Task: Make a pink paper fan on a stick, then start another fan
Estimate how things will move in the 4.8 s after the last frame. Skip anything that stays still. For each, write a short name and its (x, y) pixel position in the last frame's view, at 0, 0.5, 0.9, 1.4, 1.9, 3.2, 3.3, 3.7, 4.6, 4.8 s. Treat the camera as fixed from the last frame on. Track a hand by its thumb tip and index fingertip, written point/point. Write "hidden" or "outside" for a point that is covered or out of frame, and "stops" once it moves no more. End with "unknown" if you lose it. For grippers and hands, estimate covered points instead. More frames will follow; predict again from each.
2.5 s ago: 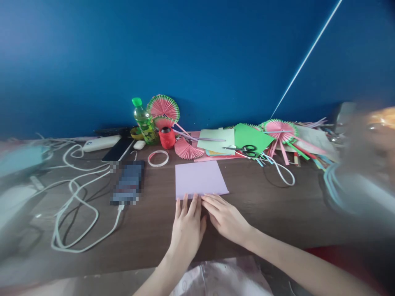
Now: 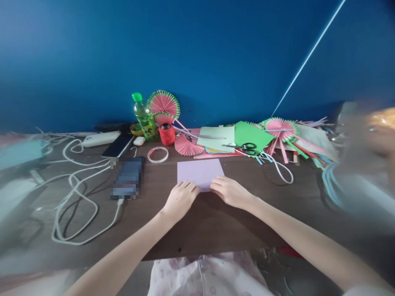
lilac paper sheet: (201, 175) (199, 173) (199, 173) (199, 172) (200, 171) (197, 170) stops
left hand: (195, 192)/(195, 196) (194, 186)/(196, 189) (195, 189)/(194, 191) (193, 183)/(196, 183) (196, 192)/(199, 185) (186, 179)/(190, 181) (187, 181)/(190, 182) (189, 176)/(189, 181) (194, 187)/(198, 178) (190, 186)/(196, 179)
right hand: (212, 190)/(213, 193) (211, 184)/(211, 186) (211, 184)/(212, 187) (210, 182)/(212, 182) (205, 189)/(200, 186) (214, 176)/(216, 177) (214, 176)/(215, 176) (213, 175)/(214, 177) (206, 180)/(201, 181) (210, 179)/(205, 177)

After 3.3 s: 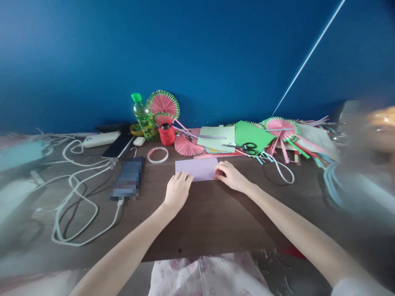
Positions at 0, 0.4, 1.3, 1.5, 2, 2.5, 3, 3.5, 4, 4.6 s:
left hand: (187, 181)/(190, 183) (190, 177)/(190, 181) (194, 188)/(198, 179) (191, 187)/(196, 179) (189, 180)/(190, 182) (188, 173)/(190, 176) (189, 173)/(191, 174) (191, 175)/(191, 177) (192, 175)/(191, 176) (184, 172)/(188, 173)
right hand: (214, 177)/(215, 177) (213, 175)/(214, 178) (206, 181)/(201, 181) (210, 180)/(205, 178) (220, 175)/(217, 177) (218, 169)/(218, 172) (217, 171)/(218, 171) (219, 170)/(217, 171) (216, 170)/(216, 173) (213, 168)/(216, 169)

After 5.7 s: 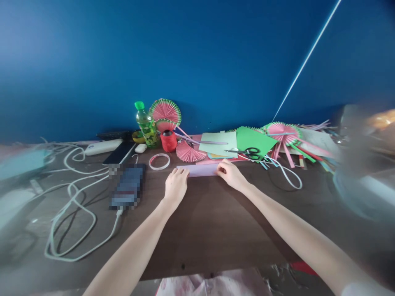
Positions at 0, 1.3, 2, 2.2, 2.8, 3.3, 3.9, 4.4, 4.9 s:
left hand: (185, 175)/(188, 178) (185, 174)/(186, 176) (183, 174)/(187, 175) (183, 175)/(186, 179) (184, 174)/(187, 174) (198, 184)/(196, 171) (195, 183)/(195, 171) (194, 182)/(194, 171) (191, 183)/(192, 173)
right hand: (215, 172)/(219, 174) (214, 170)/(218, 173) (215, 169)/(218, 172) (216, 169)/(217, 170) (214, 169)/(219, 172) (215, 168)/(210, 171) (216, 178)/(206, 173) (225, 177)/(216, 172) (223, 177)/(215, 173)

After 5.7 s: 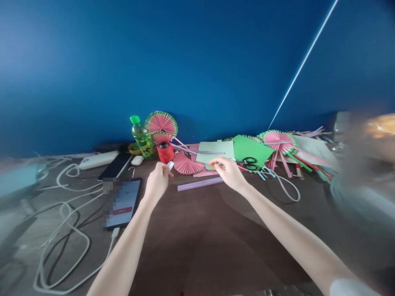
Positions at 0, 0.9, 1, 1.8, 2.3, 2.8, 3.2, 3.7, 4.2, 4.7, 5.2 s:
white tape roll: (167, 168) (196, 161) (194, 160) (190, 156) (190, 154) stops
left hand: (169, 170)/(170, 171) (203, 169)/(204, 163) (201, 166)/(202, 159) (196, 159)/(195, 164) (196, 159)/(195, 164) (196, 158)/(195, 162) (197, 159)/(196, 162) stops
right hand: (216, 164)/(208, 166) (206, 152)/(198, 148) (201, 156)/(196, 154) (198, 159)/(196, 159) (199, 159)/(197, 158) (198, 159)/(196, 157) (199, 159)/(200, 157) (200, 157)/(200, 157) stops

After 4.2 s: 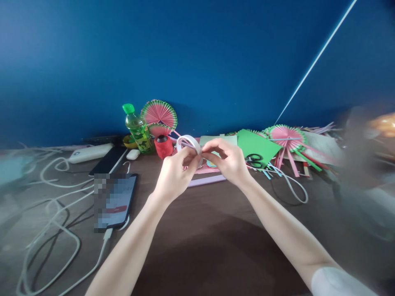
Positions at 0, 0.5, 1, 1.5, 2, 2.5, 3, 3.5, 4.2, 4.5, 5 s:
white tape roll: (189, 149) (190, 149) (192, 149) (193, 150) (192, 156) (196, 157) (189, 157) (192, 156) (192, 157) (188, 154) (191, 155)
left hand: (200, 158)/(199, 161) (202, 158)/(201, 161) (200, 158)/(200, 163) (197, 157)/(198, 163) (195, 151)/(195, 155) (200, 157)/(198, 159) (192, 152)/(190, 155) (199, 158)/(197, 152) (199, 160)/(202, 151) (194, 154)/(197, 149) (195, 162)/(199, 150)
right hand: (203, 154)/(203, 153) (203, 152)/(206, 156) (203, 153)/(204, 155) (203, 154)/(205, 160) (203, 152)/(202, 148) (202, 154)/(201, 160) (199, 159)/(197, 165) (200, 157)/(198, 161) (204, 152)/(203, 154) (198, 162)/(196, 165) (206, 151)/(205, 152)

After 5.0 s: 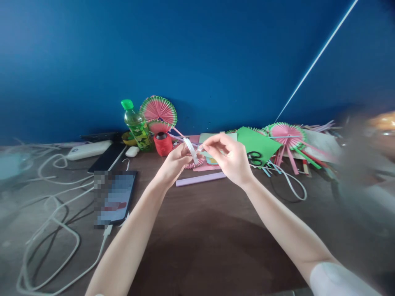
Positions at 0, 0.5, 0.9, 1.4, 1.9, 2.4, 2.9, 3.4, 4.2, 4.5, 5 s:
lilac paper sheet: (201, 178) (201, 178) (201, 178) (201, 178) (201, 178) (201, 178) (201, 178) (204, 182) (203, 193) (205, 198) (203, 199)
white tape roll: (191, 152) (193, 153) (183, 153) (196, 157) (195, 155) (196, 157) (158, 166) (161, 172) stops
strip of white tape: hidden hidden hidden (211, 143) (215, 150) (217, 153) (224, 151) (207, 162) (206, 178) (207, 184) (206, 187)
left hand: (195, 159)/(199, 147) (199, 157)/(202, 149) (186, 148)/(188, 144) (198, 158)/(199, 166) (186, 152)/(197, 146) (187, 156)/(199, 148) (165, 171)/(169, 162) (186, 189)/(189, 185) (207, 212)/(205, 195) (213, 221)/(211, 199) (212, 223)/(212, 202)
right hand: (205, 147)/(205, 149) (206, 148)/(205, 150) (200, 158)/(199, 161) (216, 137)/(223, 137) (223, 151)/(234, 149) (224, 159)/(235, 159) (242, 126)/(245, 130) (212, 154)/(221, 151) (204, 173)/(214, 167) (204, 182)/(214, 172) (206, 185)/(215, 177)

